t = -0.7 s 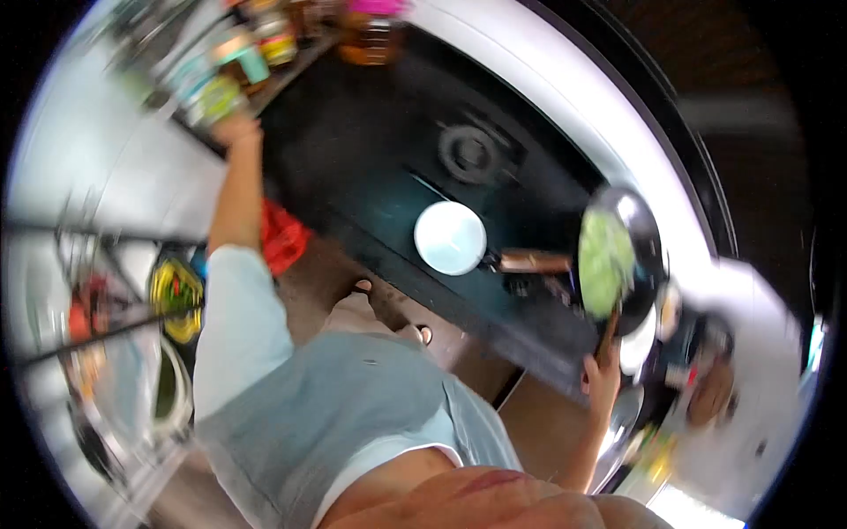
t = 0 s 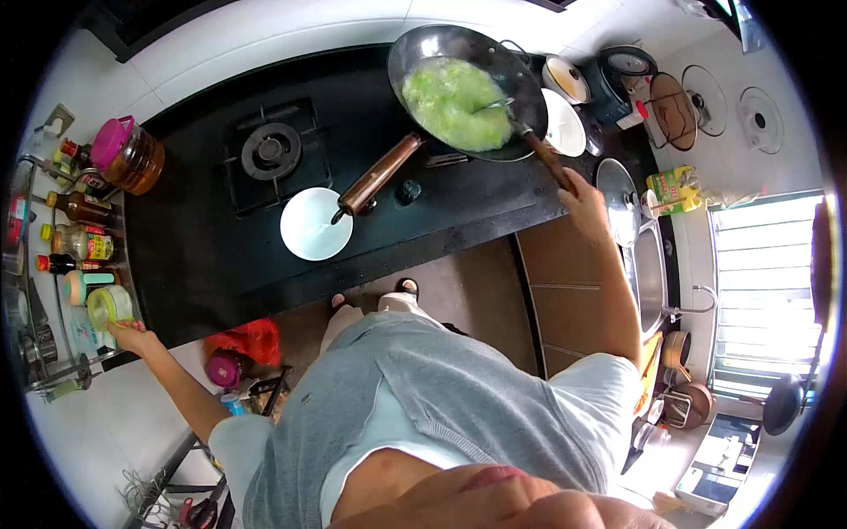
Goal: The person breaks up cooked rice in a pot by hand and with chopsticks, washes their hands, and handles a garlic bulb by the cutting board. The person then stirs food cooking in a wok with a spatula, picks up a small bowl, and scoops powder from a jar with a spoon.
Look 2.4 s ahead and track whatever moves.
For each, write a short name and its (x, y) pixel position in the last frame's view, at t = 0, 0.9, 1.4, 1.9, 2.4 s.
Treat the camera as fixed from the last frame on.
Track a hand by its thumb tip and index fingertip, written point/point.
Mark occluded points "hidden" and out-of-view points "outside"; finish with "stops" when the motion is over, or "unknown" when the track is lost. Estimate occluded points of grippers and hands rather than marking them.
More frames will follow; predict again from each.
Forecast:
seasoning jar with green flip lid: (110, 309) (529, 209) (550, 215) (549, 213) (544, 201)
small white plastic spoon: hidden (535, 203) (564, 209) (556, 216) (550, 191)
left hand: (107, 324)/(121, 322) (489, 227)/(486, 233) (520, 226)/(519, 230) (524, 222)/(515, 232) (520, 209)/(509, 221)
right hand: (561, 191)/(567, 168) (597, 193)/(594, 173) (582, 208)/(582, 198) (570, 208)/(568, 202) (575, 181)/(570, 179)

